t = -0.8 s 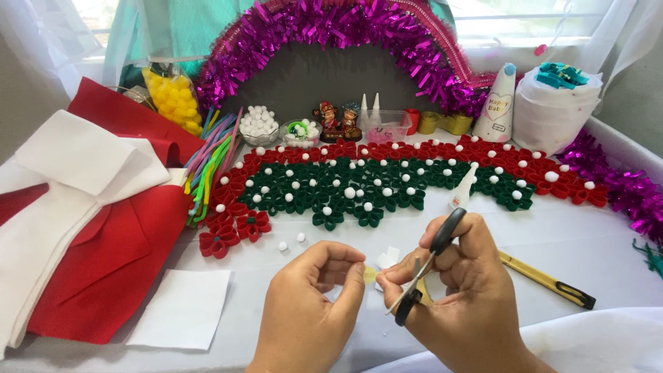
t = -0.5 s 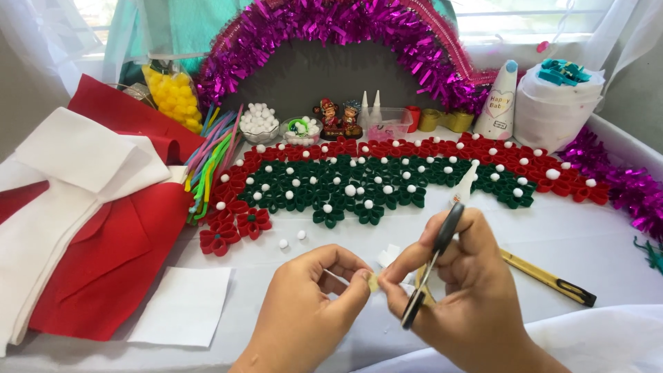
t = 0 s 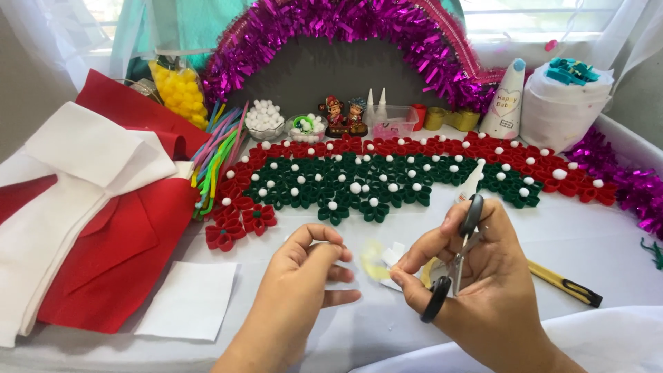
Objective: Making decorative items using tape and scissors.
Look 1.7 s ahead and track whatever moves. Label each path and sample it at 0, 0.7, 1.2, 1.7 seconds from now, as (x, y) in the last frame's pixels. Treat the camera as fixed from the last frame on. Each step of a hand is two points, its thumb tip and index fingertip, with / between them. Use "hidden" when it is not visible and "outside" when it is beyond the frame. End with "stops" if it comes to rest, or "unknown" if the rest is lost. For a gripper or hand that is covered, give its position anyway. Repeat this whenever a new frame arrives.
black-handled scissors: (457, 257) (471, 231) (479, 213) (474, 220)
strip of yellowish tape: (375, 263) (394, 256) (401, 250) (403, 260)
left hand: (336, 249)/(343, 241) (370, 262)/(373, 252) (379, 277)/(379, 259) (377, 305)/(377, 293)
right hand: (405, 287)/(451, 230) (423, 257)/(466, 211) (439, 238)/(475, 202) (438, 237)/(472, 203)

